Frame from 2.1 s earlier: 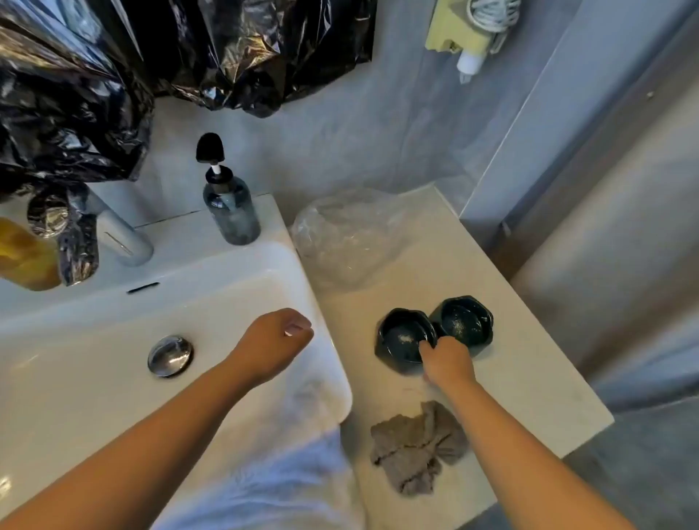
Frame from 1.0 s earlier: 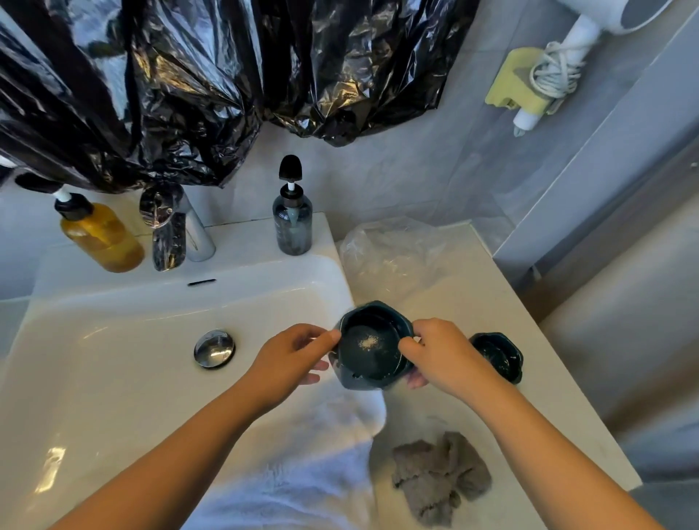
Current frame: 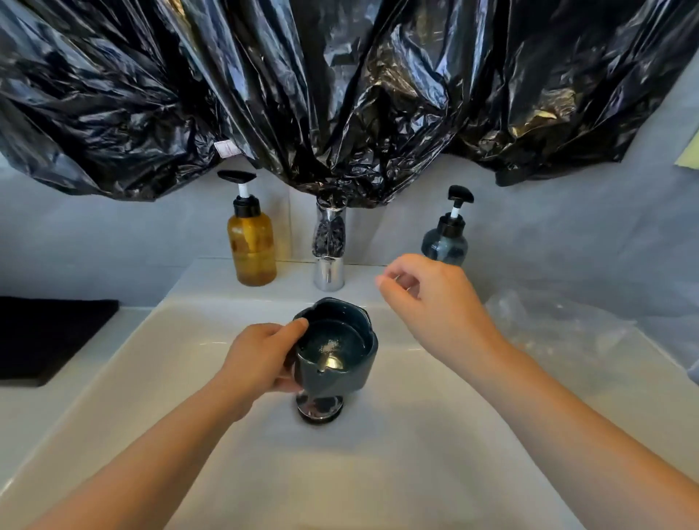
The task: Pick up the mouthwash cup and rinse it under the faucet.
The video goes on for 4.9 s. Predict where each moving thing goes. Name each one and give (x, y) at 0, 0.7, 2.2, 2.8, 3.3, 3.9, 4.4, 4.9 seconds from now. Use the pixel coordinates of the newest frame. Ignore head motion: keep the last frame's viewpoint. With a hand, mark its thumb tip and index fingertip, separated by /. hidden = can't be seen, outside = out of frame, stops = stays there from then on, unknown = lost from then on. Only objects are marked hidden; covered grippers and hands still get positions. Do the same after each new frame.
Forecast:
dark green hexagonal cup: (335, 348) (321, 329) (340, 361) (323, 343) (319, 356) (337, 343) (379, 309) (345, 336)
chrome faucet handle: (331, 202) (328, 206) (330, 185) stops
left hand: (305, 319)/(309, 347) (295, 302)/(298, 325) (313, 330)/(311, 352) (288, 303)/(297, 320) (249, 287)/(266, 320) (265, 294)/(277, 320) (264, 289)/(277, 319) (294, 306)/(290, 314)
right hand: (379, 276)/(380, 284) (328, 209)/(338, 208) (384, 309)/(383, 316) (351, 313)/(336, 322) (350, 322)/(336, 333) (374, 313)/(356, 327) (376, 301)/(394, 256) (364, 297)/(358, 300)

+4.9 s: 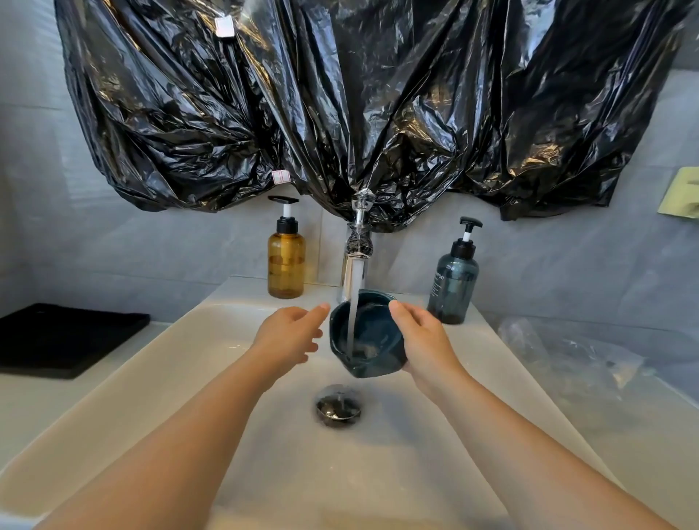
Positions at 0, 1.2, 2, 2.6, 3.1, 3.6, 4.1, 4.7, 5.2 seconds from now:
dark green hexagonal cup: (368, 334) (334, 342) (335, 346) (345, 322) (355, 322) (330, 334) (341, 340) (341, 334) (352, 317)
left hand: (325, 300)/(318, 316) (327, 296)/(320, 306) (336, 302)/(321, 302) (335, 293)/(319, 295) (351, 317)/(323, 311) (346, 321)/(331, 289) (338, 295)/(321, 301) (320, 298)/(317, 309) (333, 300)/(328, 317)
right hand: (388, 295)/(381, 303) (364, 329)/(357, 337) (366, 342)/(357, 337) (370, 333)/(361, 342) (373, 336)/(364, 335) (367, 330)/(366, 331) (365, 327)/(353, 336) (367, 320)/(362, 335) (370, 326)/(357, 334)

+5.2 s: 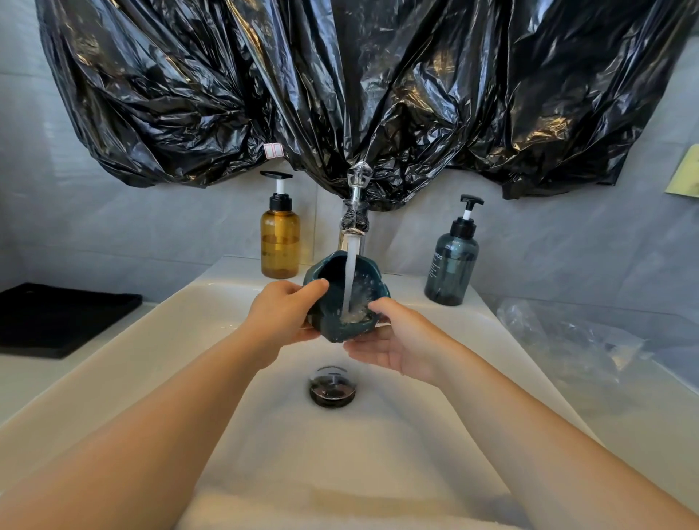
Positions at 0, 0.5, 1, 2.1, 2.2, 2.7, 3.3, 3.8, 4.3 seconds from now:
dark green hexagonal cup: (347, 296) (354, 303) (356, 323) (341, 325) (342, 326) (342, 316) (349, 317) (349, 320) (337, 306)
left hand: (327, 279)/(322, 296) (331, 287)/(313, 255) (350, 318)/(348, 321) (327, 295)/(339, 302) (333, 299)/(343, 305) (337, 290)/(349, 295) (340, 294)/(349, 301) (333, 291)/(336, 298) (325, 275)/(324, 280)
right hand: (365, 306)/(352, 314) (375, 300)/(366, 307) (370, 285)/(377, 301) (352, 300)/(348, 311) (358, 287)/(349, 314) (366, 278)/(347, 312) (359, 289)/(347, 310) (354, 289)/(351, 306) (372, 283)/(356, 290)

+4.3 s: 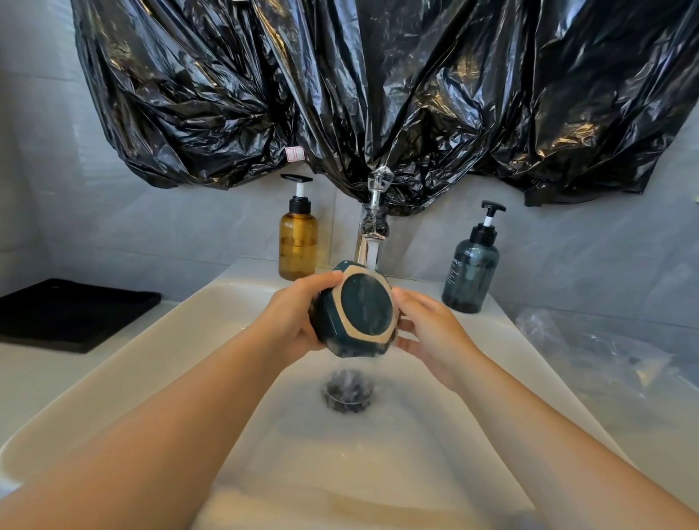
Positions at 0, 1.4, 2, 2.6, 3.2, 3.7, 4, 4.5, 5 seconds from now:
dark green hexagonal cup: (355, 310) (357, 298) (366, 318) (372, 320) (358, 339) (362, 329) (365, 328) (366, 339) (368, 320)
left hand: (344, 279)/(343, 284) (328, 273)/(338, 290) (344, 270)/(348, 331) (343, 284)/(336, 331) (306, 269)/(313, 300) (315, 273)/(322, 304) (331, 283)/(331, 295) (371, 330)/(375, 329) (348, 297)/(366, 298)
right hand: (391, 288)/(374, 294) (391, 279)/(377, 304) (395, 279)/(365, 301) (404, 283)/(380, 322) (382, 299)/(363, 341) (389, 297)/(364, 331) (393, 296)/(371, 329) (396, 301)/(379, 335) (396, 294)/(374, 309)

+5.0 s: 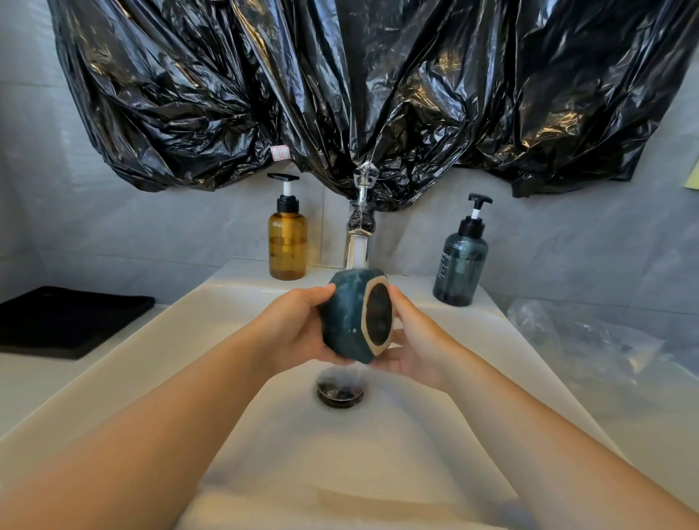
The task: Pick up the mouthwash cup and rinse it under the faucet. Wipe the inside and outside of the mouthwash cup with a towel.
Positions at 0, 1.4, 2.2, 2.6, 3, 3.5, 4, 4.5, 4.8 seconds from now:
dark green hexagonal cup: (357, 316) (360, 316) (339, 318) (331, 323) (359, 349) hidden hidden (527, 463) (393, 365)
small grey cloth: hidden hidden hidden hidden hidden outside outside outside (662, 400)
chrome faucet handle: (366, 177) (366, 177) (366, 195) stops
left hand: (336, 294)/(354, 295) (358, 295)/(349, 302) (346, 292)/(338, 291) (340, 294)/(333, 297) (356, 319)/(355, 319) unknown
right hand: (385, 289)/(363, 305) (405, 223)/(400, 207) (377, 195)/(367, 178) (391, 240)/(394, 217) (500, 329)/(489, 341) outside outside outside (613, 229)/(662, 294)

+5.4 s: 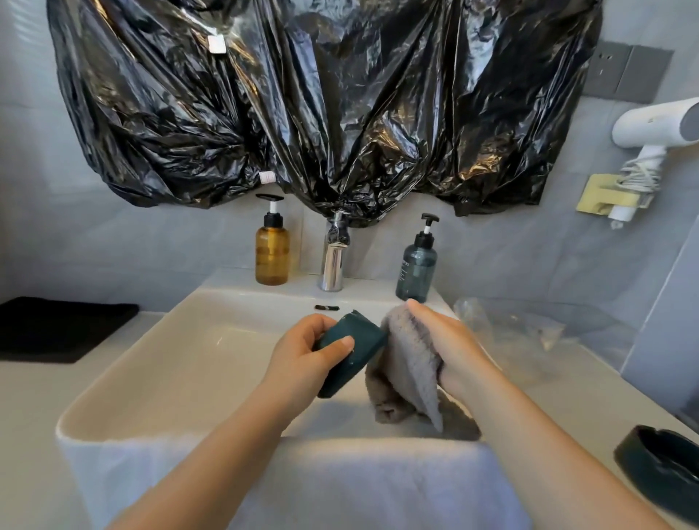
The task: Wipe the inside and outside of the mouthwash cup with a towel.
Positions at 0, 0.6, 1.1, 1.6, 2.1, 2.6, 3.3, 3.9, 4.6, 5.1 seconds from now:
dark green hexagonal cup: (348, 352) (368, 356) (364, 345) (345, 351) (352, 356) (351, 342) (332, 315) (347, 344) (350, 343) (365, 343)
small grey cloth: (408, 369) (413, 400) (412, 395) (396, 387) (405, 381) (411, 382) (408, 382) (390, 385) (386, 387) (390, 396)
left hand: (354, 340)/(344, 342) (381, 384)/(387, 377) (347, 328)/(347, 333) (340, 322)/(324, 303) (348, 325)/(335, 304) (353, 321)/(332, 277) (328, 285)/(307, 258) (341, 312)/(324, 287) (343, 312)/(328, 286) (361, 323)/(347, 288)
right hand: (400, 302)/(393, 313) (390, 329)/(388, 334) (404, 319)/(397, 321) (382, 342)/(372, 323) (392, 325)/(416, 320) (420, 318)/(432, 317) (408, 316)/(426, 320) (375, 342)/(370, 335) (367, 341)/(389, 340) (362, 357)/(368, 362)

